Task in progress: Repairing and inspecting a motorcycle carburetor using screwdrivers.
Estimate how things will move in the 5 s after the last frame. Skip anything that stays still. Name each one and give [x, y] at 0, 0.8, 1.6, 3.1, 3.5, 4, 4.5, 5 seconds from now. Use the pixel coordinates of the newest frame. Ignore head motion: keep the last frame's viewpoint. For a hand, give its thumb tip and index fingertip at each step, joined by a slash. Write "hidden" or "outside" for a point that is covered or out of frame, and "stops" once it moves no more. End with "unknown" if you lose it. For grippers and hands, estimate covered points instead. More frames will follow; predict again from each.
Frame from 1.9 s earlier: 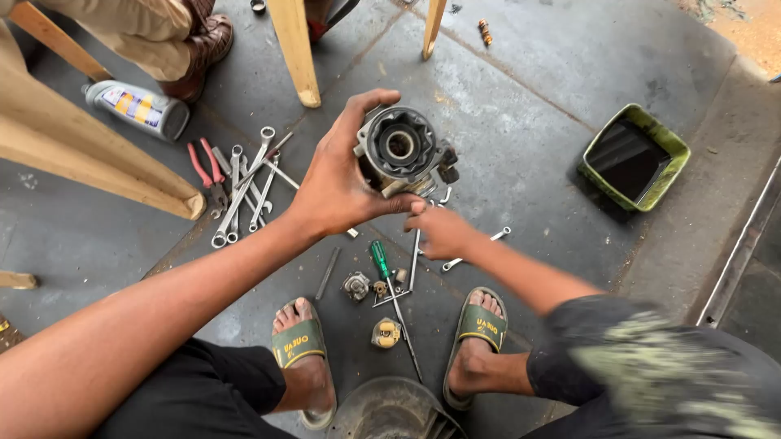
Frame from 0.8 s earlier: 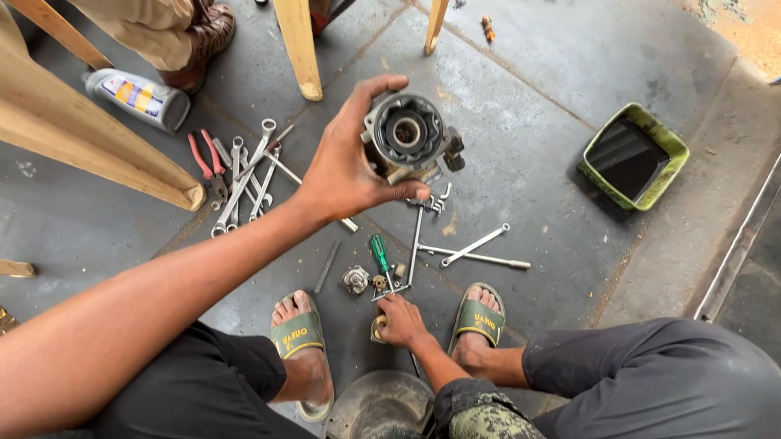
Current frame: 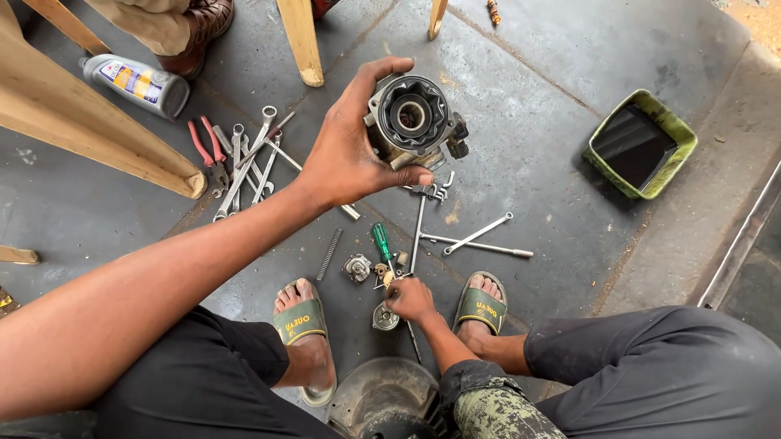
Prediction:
round metal carburetor cover: [384, 317] [382, 314] [369, 296] [383, 272] [383, 272] [384, 269] [404, 238] [460, 153]
right hand: [386, 305]/[388, 295] [389, 307]/[390, 300] [384, 297]/[382, 294] [372, 306]/[373, 301] [374, 299]/[378, 297] [398, 266]/[404, 262] [416, 235]/[418, 234] [486, 150]/[489, 147]

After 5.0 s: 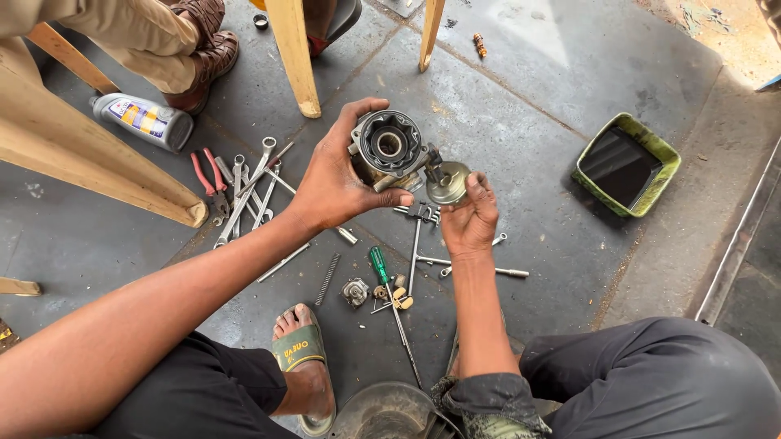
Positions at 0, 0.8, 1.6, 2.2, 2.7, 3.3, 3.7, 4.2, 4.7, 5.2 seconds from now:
metal carburetor body: [389, 149] [396, 149] [407, 160] [404, 170] [408, 174] [410, 180] [407, 173] [399, 161] [399, 157] [401, 153]
round metal carburetor cover: [447, 182] [408, 79] [419, 111] [407, 132] [412, 145] [417, 150] [417, 150] [423, 136] [419, 133] [417, 129]
left hand: [413, 206]/[383, 105] [416, 202]/[390, 109] [422, 218]/[402, 112] [423, 223]/[408, 116] [423, 229]/[408, 126] [425, 233]/[411, 126] [427, 221]/[407, 122] [427, 205]/[403, 110] [430, 203]/[403, 106] [429, 199]/[404, 107]
right hand: [470, 179]/[473, 176] [425, 68]/[439, 66] [430, 126]/[451, 116] [415, 170]/[425, 155] [434, 127]/[439, 141] [420, 193]/[418, 118] [420, 191]/[406, 119] [421, 170]/[424, 105] [416, 172]/[421, 100] [418, 170]/[422, 99]

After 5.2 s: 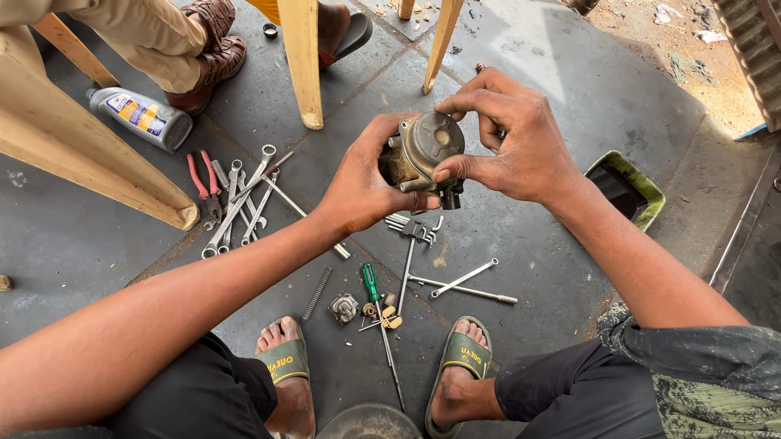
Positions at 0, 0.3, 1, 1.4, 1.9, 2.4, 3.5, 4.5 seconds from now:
round metal carburetor cover: [434, 141] [435, 141] [439, 142] [436, 141] [425, 137] [421, 135] [416, 126] [419, 127]
left hand: [442, 210]/[423, 119] [443, 211]/[423, 118] [445, 210]/[429, 108] [444, 208]/[425, 110] [427, 201]/[412, 111] [425, 200]/[408, 108] [428, 191]/[401, 102] [431, 192]/[402, 102]
right hand: [435, 181]/[443, 112] [436, 182]/[442, 110] [438, 183]/[447, 110] [434, 180]/[445, 109] [489, 151]/[474, 138] [461, 150]/[469, 146] [462, 149]/[466, 157] [451, 150]/[472, 142]

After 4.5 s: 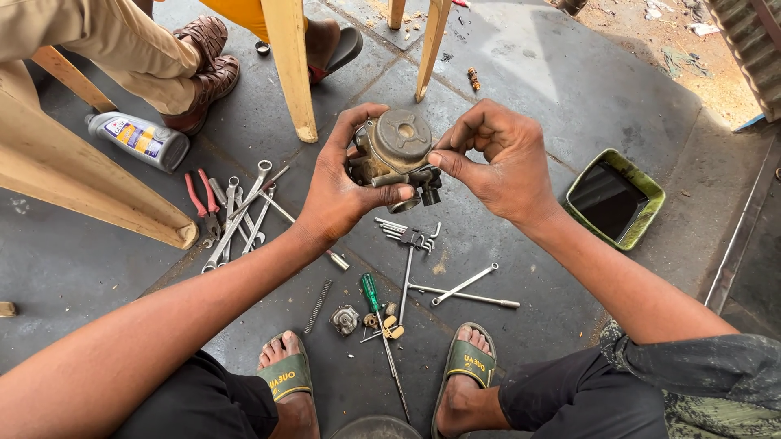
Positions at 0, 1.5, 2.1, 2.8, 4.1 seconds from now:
metal carburetor body: [393, 163] [378, 155] [387, 165] [398, 178] [393, 168]
round metal carburetor cover: [402, 137] [388, 129] [401, 142] [420, 163] [409, 156]
left hand: [416, 199]/[384, 112] [405, 192]/[366, 105] [415, 205]/[382, 111] [428, 216]/[398, 125] [422, 202]/[381, 124]
right hand: [435, 156]/[455, 147] [395, 345]/[393, 342] [481, 100]/[479, 93] [394, 136]/[386, 130] [393, 127]/[397, 113]

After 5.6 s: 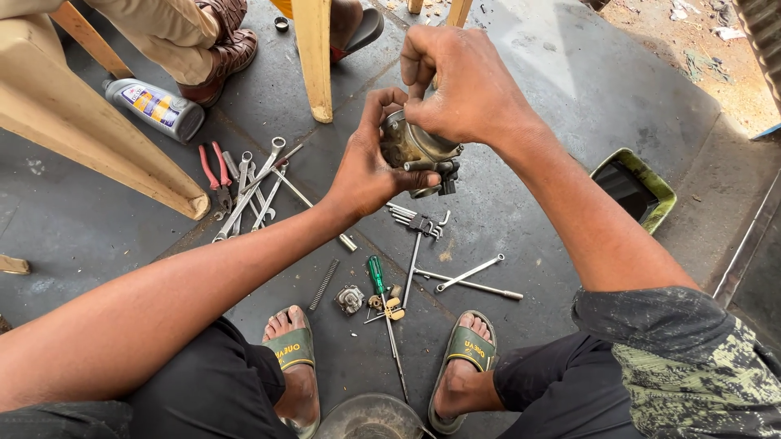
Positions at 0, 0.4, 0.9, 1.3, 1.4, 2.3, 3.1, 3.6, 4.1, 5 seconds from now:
metal carburetor body: [416, 149] [406, 141] [398, 143] [390, 144] [388, 143] [387, 151] [403, 161] [405, 162] stops
round metal carburetor cover: [433, 138] [422, 126] [415, 124] [406, 127] [404, 125] [402, 133] [421, 147] [423, 149] stops
long green-handled screwdriver: [387, 320] [387, 320] [386, 315] [385, 300] [402, 283] [585, 63] [533, 50] [537, 53] [531, 31] [536, 30]
left hand: [443, 185]/[408, 98] [434, 175]/[397, 93] [420, 181]/[389, 96] [413, 183]/[379, 95] [412, 182]/[378, 95] [407, 189]/[386, 112] [419, 202]/[402, 121] [421, 206]/[408, 125] [421, 207]/[406, 126] [426, 210]/[411, 130]
right hand: [413, 97]/[419, 80] [390, 95]/[404, 73] [372, 276]/[383, 269] [378, 269]/[385, 258] [393, 248]/[397, 243] [605, 27]/[606, 29] outside outside [570, 6]/outside outside

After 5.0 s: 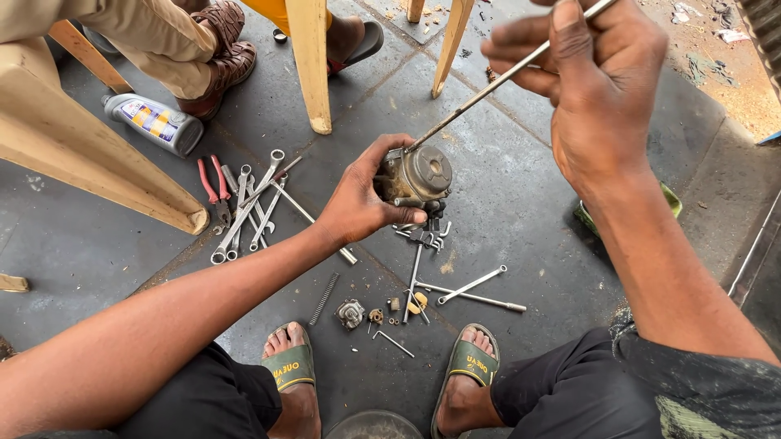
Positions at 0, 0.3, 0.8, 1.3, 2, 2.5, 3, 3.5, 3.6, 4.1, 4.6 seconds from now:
long green-handled screwdriver: [539, 52] [526, 56] [530, 51] [519, 58] [516, 57] [519, 58] [511, 55] [582, 68] [588, 76] [572, 87] [563, 83]
right hand: [559, 7]/[534, 11] [531, 23]/[523, 31] [557, 5]/[529, 5] [531, 38]/[512, 12] [534, 17]/[513, 12] [531, 37]/[513, 21] [515, 35]/[509, 29] [613, 31]/[604, 24] [608, 46]/[600, 38] [579, 65]/[573, 56] [575, 57]/[559, 49]

